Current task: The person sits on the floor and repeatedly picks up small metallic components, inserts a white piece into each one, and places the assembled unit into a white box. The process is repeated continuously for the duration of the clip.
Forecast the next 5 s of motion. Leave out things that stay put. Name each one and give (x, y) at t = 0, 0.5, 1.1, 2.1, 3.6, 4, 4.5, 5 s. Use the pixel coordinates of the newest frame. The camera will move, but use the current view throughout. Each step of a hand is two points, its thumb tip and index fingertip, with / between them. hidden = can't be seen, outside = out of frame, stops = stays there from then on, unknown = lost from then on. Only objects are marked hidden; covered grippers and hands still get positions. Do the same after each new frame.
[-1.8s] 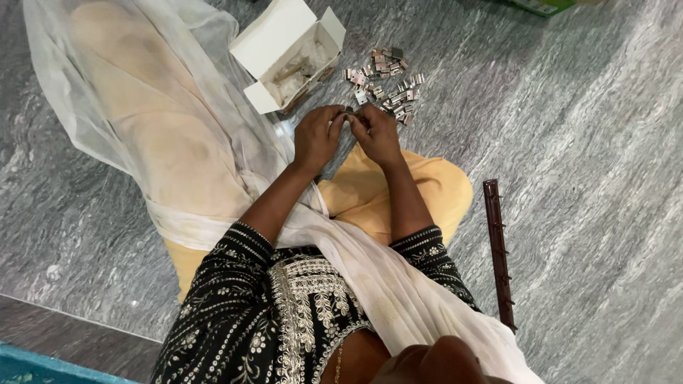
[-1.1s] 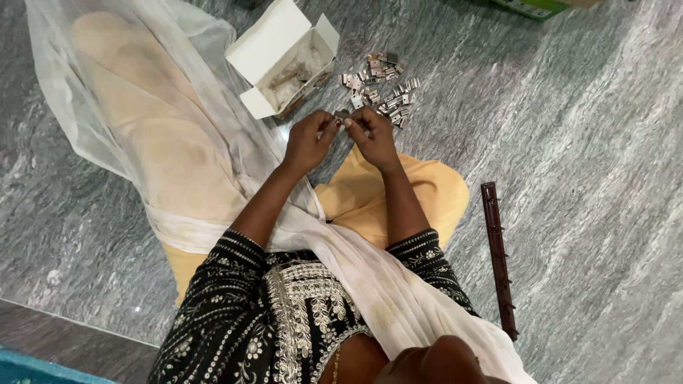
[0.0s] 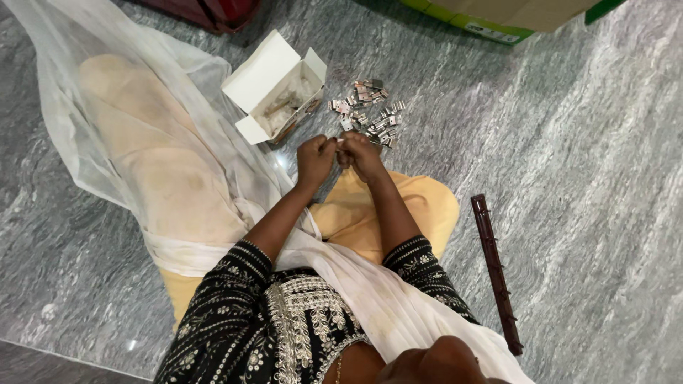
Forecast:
small metal hinge: (339, 141) (306, 123) (287, 102) (295, 95) stops
small metal hinge: hidden hidden hidden hidden hidden (374, 115) (343, 127) (338, 127)
left hand: (332, 141)/(325, 154) (300, 125)/(303, 140) (275, 102)/(295, 118) (387, 190)/(387, 203) (351, 168)/(352, 174) (347, 160)/(350, 168) (340, 139)/(337, 135) (332, 132)/(325, 135)
right hand: (342, 143)/(344, 150) (420, 114)/(422, 109) (406, 115)/(401, 107) (434, 114)/(463, 111) (395, 125)/(401, 118) (376, 116)/(382, 108) (350, 130)/(351, 119) (341, 133)/(345, 132)

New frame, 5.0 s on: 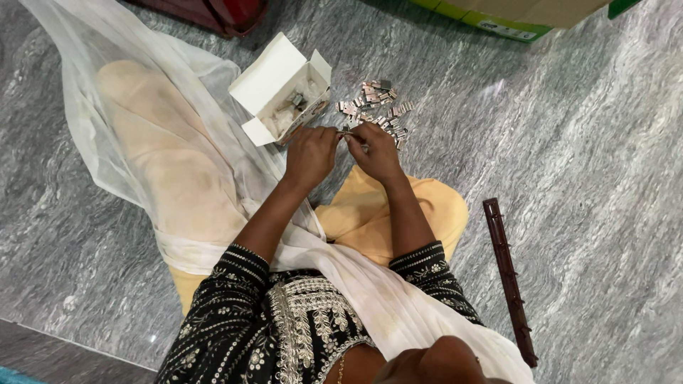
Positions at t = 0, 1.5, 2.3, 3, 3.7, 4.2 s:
small metal hinge: (345, 131) (346, 140) (357, 152) (346, 154) (350, 172) (318, 117)
left hand: (338, 136)/(332, 139) (341, 143)/(333, 148) (353, 155)/(347, 161) (342, 159)/(342, 166) (345, 174)/(344, 179) (309, 125)/(312, 133)
right hand: (348, 137)/(352, 136) (352, 145)/(355, 148) (387, 128)/(381, 126) (511, 142)/(503, 141) (435, 115)/(429, 110) (396, 118)/(390, 112)

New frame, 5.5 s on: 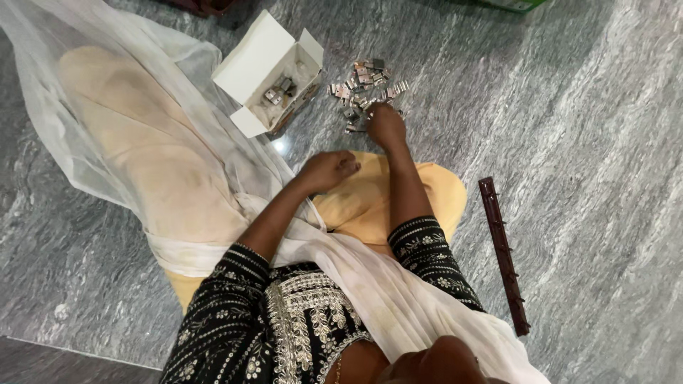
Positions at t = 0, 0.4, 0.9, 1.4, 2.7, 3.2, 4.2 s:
small metal hinge: hidden hidden (336, 119) (328, 119) (298, 98) hidden hidden
left hand: (356, 167)/(352, 162) (350, 174)/(345, 164) (331, 129)/(327, 114) (321, 126)/(318, 111) (295, 106)/(292, 101) (281, 104)/(278, 100) (283, 117)/(285, 111)
right hand: (369, 116)/(369, 107) (365, 113)/(364, 111) (345, 117)/(345, 112) (332, 128)/(335, 124) (350, 118)/(346, 105) (397, 90)/(436, 64) (331, 148)/(331, 122)

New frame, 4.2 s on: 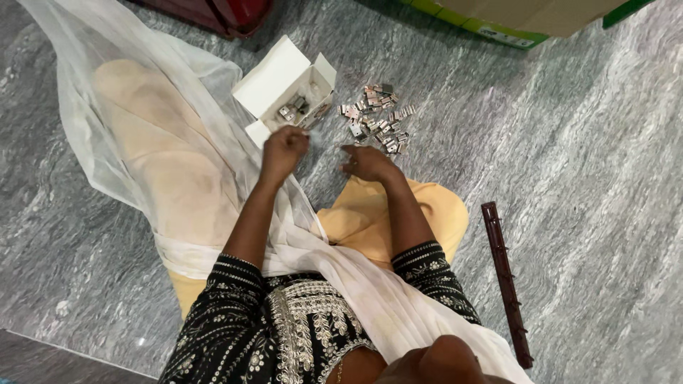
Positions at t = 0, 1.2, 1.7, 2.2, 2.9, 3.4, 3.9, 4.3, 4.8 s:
small metal hinge: hidden hidden hidden hidden hidden (355, 136) (347, 140) (348, 124) (343, 144)
left hand: (300, 136)/(302, 131) (357, 142)/(362, 128) (371, 155)/(379, 155) (372, 157)/(380, 154) (362, 162)/(365, 162) (351, 148)/(347, 135) (345, 150)/(347, 137) (346, 137)/(343, 124) (339, 152)/(338, 142)
right hand: (343, 167)/(344, 143) (453, 107)/(472, 102) (441, 97)/(446, 84) (464, 105)/(460, 97) (377, 127)/(376, 122) (363, 141)/(356, 127) (357, 147)/(345, 128) (389, 122)/(407, 98) (365, 126)/(385, 111)

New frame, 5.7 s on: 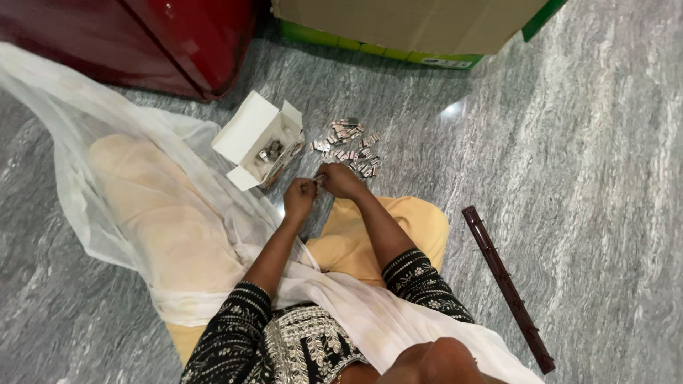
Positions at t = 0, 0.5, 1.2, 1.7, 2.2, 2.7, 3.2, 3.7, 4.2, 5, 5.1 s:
small metal hinge: (319, 179) (316, 178) (312, 177) (313, 168) (313, 177) (315, 177) (316, 174) (275, 162) hidden hidden hidden
small metal hinge: hidden hidden hidden hidden hidden hidden hidden hidden hidden (336, 161) (323, 166)
left hand: (313, 184)/(312, 184) (314, 180)/(311, 185) (310, 178)/(302, 187) (308, 173)/(302, 182) (308, 172)/(307, 183) (310, 172)/(307, 188) (310, 170)/(302, 186) (278, 168)/(274, 176) (276, 173)/(269, 163) (307, 187)/(306, 182) (307, 183)/(305, 175)
right hand: (324, 182)/(320, 177) (321, 178)/(321, 172) (315, 178)/(317, 172) (318, 170)/(316, 168) (317, 169)/(320, 173) (317, 178)/(328, 183) (316, 179)/(330, 180) (321, 170)/(320, 170) (350, 145)/(349, 143) (328, 166)/(330, 158) (322, 171)/(323, 160)

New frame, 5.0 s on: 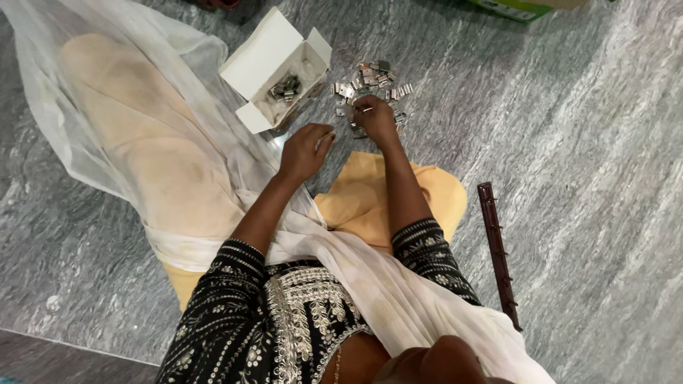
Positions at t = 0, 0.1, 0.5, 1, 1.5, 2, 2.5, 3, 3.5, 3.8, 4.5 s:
small metal hinge: (363, 110) (348, 113) (337, 115) (339, 120) (338, 123) (335, 117) (340, 124) (337, 129) (338, 134) (340, 141) hidden
left hand: (331, 137)/(330, 130) (332, 132)/(330, 121) (329, 121)/(327, 109) (335, 123)/(333, 117) (336, 126)/(330, 124) (329, 122)/(325, 116) (336, 128)/(333, 124) (332, 130)/(329, 126) (333, 138)/(326, 142) (331, 145)/(317, 150) (307, 114)/(293, 102)
right hand: (352, 114)/(356, 104) (347, 119)/(350, 107) (338, 124)/(338, 109) (343, 124)/(348, 120) (342, 125)/(348, 122) (378, 102)/(400, 77) (352, 118)/(352, 114) (339, 133)/(346, 134) (342, 139)/(349, 140) (343, 146)/(356, 148) (372, 121)/(371, 120)

